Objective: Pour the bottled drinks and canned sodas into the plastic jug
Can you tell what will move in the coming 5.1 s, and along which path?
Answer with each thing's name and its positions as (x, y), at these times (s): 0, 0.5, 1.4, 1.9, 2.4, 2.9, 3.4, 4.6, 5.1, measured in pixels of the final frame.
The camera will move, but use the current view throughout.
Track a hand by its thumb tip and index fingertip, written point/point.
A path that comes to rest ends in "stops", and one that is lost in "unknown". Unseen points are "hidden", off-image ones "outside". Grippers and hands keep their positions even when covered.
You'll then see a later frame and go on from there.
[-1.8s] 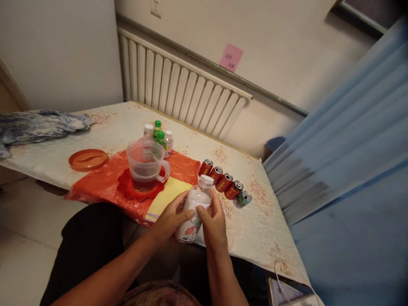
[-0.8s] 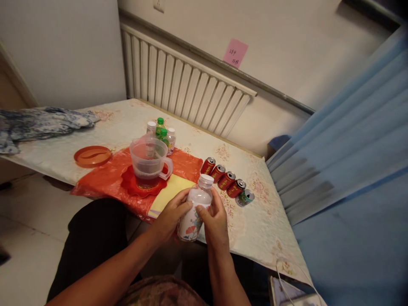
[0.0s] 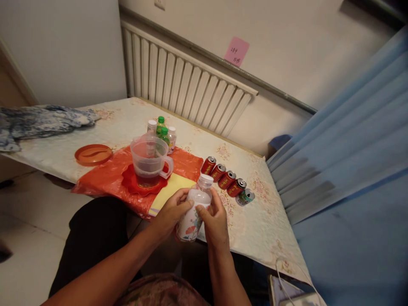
clear bottle with white illustrated label: (194, 212) (195, 212) (198, 209) (199, 209) (200, 207) (202, 206) (197, 201) (197, 200) (195, 197)
white bottle cap: (206, 179) (206, 180) (211, 183) (213, 183) (215, 183) (217, 184) (199, 169) hidden hidden
left hand: (195, 201)/(197, 191) (196, 202)/(197, 193) (202, 212)/(198, 190) (202, 215)/(199, 191) (200, 218)/(198, 196) (200, 219)/(197, 194) (196, 211)/(195, 189) unknown
right hand: (197, 205)/(206, 185) (198, 205)/(206, 186) (198, 206)/(209, 186) (204, 203)/(208, 186) (208, 202)/(209, 187) (214, 198)/(211, 187) (199, 217)/(204, 191) (188, 217)/(198, 193) (190, 214)/(198, 192)

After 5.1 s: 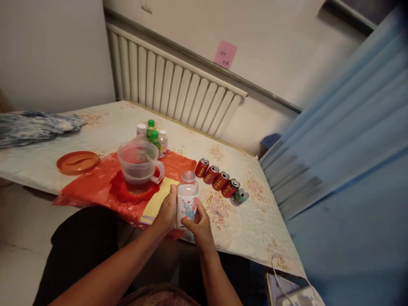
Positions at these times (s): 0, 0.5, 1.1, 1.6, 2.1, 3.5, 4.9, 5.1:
clear bottle with white illustrated label: (187, 201) (189, 202) (193, 207) (195, 207) (193, 206) (189, 213) (179, 216) (170, 217)
white bottle cap: hidden hidden (216, 223) (209, 220) stops
right hand: (183, 219)/(191, 195) (220, 225)/(228, 216) (216, 225)/(217, 219) (190, 221)/(194, 204) (186, 220)/(198, 204) (182, 229)/(188, 209) (196, 219)/(200, 207) (189, 209)/(192, 200)

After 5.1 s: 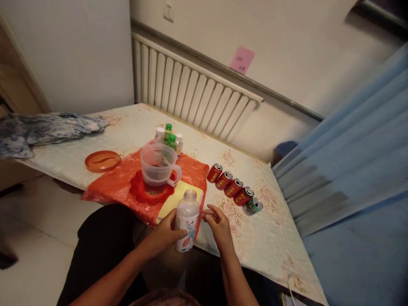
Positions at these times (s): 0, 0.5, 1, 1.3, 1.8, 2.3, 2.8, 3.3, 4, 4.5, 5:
clear bottle with white illustrated label: (187, 222) (152, 204) (141, 203) (140, 202) (165, 183) (165, 166) (161, 169) (161, 170) stops
clear plastic jug with handle: (158, 167) (158, 167) (156, 166) (164, 162) (203, 175) (200, 172) (192, 168) (190, 165) (188, 163) stops
left hand: (187, 231)/(188, 211) (155, 212)/(154, 195) (142, 214)/(142, 195) (141, 212)/(141, 194) (165, 191)/(164, 175) (164, 174)/(166, 159) (158, 178)/(162, 163) (159, 177)/(163, 164) stops
right hand: (205, 215)/(207, 206) (187, 184)/(188, 179) (171, 164)/(172, 174) (182, 156)/(184, 167) (223, 161)/(227, 174) (219, 158)/(225, 171) (205, 150)/(216, 160) (200, 146)/(214, 154) (194, 144)/(207, 151) stops

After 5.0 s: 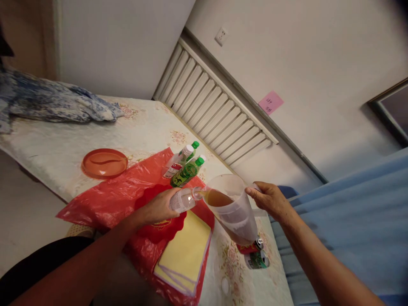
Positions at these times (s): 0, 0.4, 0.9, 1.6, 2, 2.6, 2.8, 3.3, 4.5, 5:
clear bottle with white illustrated label: (183, 201) (183, 202) (182, 202) (182, 203) (182, 203) (180, 197) (175, 190) (158, 173) hidden (193, 247)
white bottle cap: (225, 286) (225, 286) (225, 286) (225, 286) (225, 286) (225, 286) (225, 286) hidden hidden (234, 282)
clear plastic jug with handle: (233, 209) (233, 210) (232, 209) (232, 210) (231, 211) (224, 211) (217, 207) (192, 193) (182, 196) (182, 196)
left hand: (180, 211)/(185, 193) (181, 211)/(185, 194) (178, 211)/(184, 194) (180, 211)/(185, 194) (179, 212)/(185, 195) (175, 207)/(182, 188) (173, 201)/(176, 180) (162, 184)/(155, 164) unknown
right hand: (244, 188)/(257, 198) (244, 188)/(256, 199) (243, 188)/(257, 199) (243, 189)/(254, 199) (242, 190)/(254, 201) (251, 201)/(256, 219) (253, 200)/(252, 218) (222, 197)/(220, 211) (241, 265)/(241, 258) (226, 283)/(231, 269)

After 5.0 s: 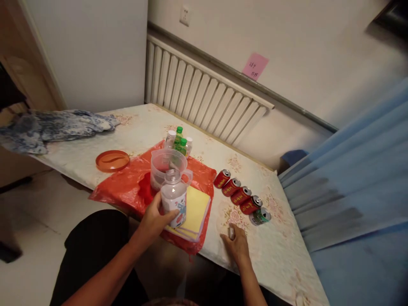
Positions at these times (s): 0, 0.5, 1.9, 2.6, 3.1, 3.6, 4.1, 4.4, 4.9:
clear bottle with white illustrated label: (174, 201) (201, 215) (226, 221) (225, 223) (224, 222) (225, 223) (224, 225) (223, 226) (221, 230)
left hand: (179, 208)/(172, 190) (204, 221)/(201, 207) (214, 232)/(217, 215) (212, 230)/(214, 215) (212, 230)/(213, 211) (212, 231)/(213, 212) (219, 234)/(217, 208) (218, 237)/(216, 209) (223, 244)/(221, 218)
right hand: (225, 233)/(230, 224) (209, 242)/(205, 221) (232, 235)/(241, 216) (236, 235)/(245, 217) (238, 235)/(246, 216) (234, 235)/(244, 216) (218, 250)/(223, 221) (218, 257)/(218, 227) (221, 260)/(215, 229)

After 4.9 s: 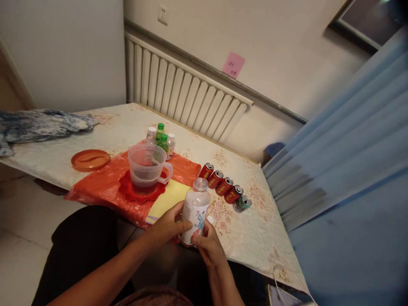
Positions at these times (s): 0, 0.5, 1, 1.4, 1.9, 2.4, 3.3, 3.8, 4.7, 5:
clear bottle with white illustrated label: (195, 213) (208, 205) (209, 205) (207, 206) (205, 207) (206, 207) (205, 209) (205, 209) (206, 214) (201, 216)
left hand: (194, 223)/(197, 204) (190, 213)/(191, 198) (187, 215)/(191, 199) (188, 216)/(192, 203) (187, 215)/(190, 205) (186, 215)/(191, 204) (187, 215)/(191, 204) (187, 215)/(191, 203) (201, 225)/(201, 201) (202, 231)/(202, 210)
right hand: (193, 238)/(191, 214) (208, 224)/(216, 200) (216, 216)/(223, 198) (217, 216)/(225, 197) (216, 217)/(223, 198) (215, 217)/(223, 198) (213, 220)/(222, 200) (214, 220)/(223, 201) (202, 238)/(202, 213) (200, 242)/(195, 217)

